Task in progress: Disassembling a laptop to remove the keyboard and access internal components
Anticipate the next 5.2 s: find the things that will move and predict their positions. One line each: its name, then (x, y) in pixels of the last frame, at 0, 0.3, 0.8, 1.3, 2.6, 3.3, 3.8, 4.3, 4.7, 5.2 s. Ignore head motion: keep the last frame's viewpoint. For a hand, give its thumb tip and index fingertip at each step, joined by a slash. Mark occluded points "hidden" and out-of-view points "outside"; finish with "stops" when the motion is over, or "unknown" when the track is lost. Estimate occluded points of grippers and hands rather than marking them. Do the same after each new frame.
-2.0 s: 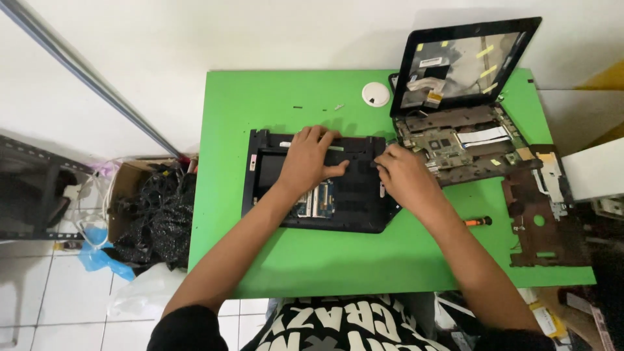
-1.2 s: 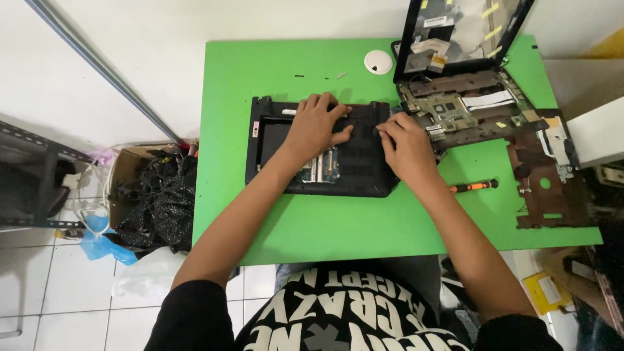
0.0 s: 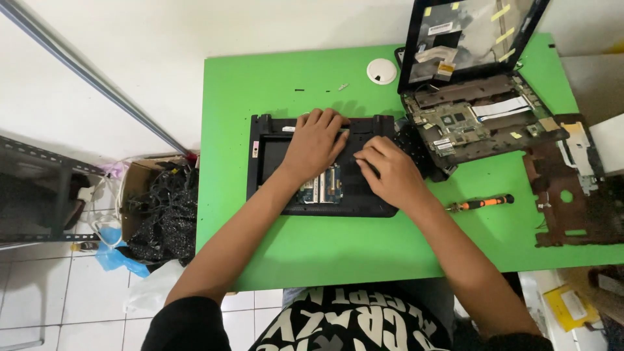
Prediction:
left hand: (348, 134)/(344, 125) (347, 135)/(343, 126) (333, 134)/(340, 116) (307, 127)/(315, 112) (323, 127)/(320, 133) (313, 134)/(326, 135) (316, 133)/(323, 138) (311, 130)/(325, 125) stops
right hand: (359, 158)/(359, 160) (360, 157)/(362, 160) (374, 144)/(369, 141) (328, 145)/(327, 145) (348, 120)/(339, 116) (349, 122)/(339, 118) (348, 122)/(340, 118) (357, 133)/(356, 134) (357, 133)/(358, 139) (355, 135)/(346, 131)

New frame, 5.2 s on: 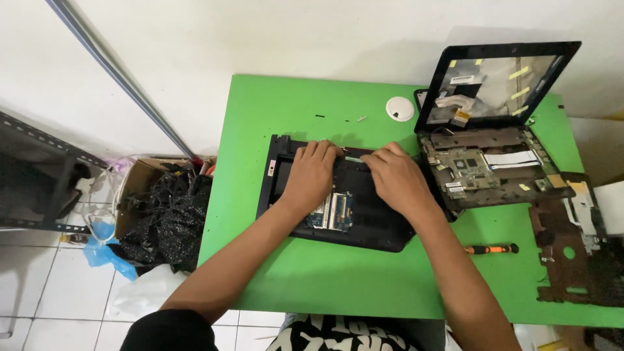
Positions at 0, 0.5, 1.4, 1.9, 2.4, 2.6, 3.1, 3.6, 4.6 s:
left hand: (330, 160)/(340, 155) (330, 158)/(340, 151) (329, 159)/(342, 149) (329, 160)/(343, 150) (327, 161)/(343, 152) (326, 161)/(343, 152) (328, 164)/(343, 154) (328, 164)/(345, 155) (368, 238)/(392, 202)
right hand: (372, 166)/(364, 161) (386, 147)/(380, 143) (354, 167)/(355, 148) (352, 167)/(353, 150) (372, 158)/(372, 160) (363, 163)/(361, 166) (370, 157)/(371, 163) (361, 159)/(369, 170) (459, 155)/(435, 172)

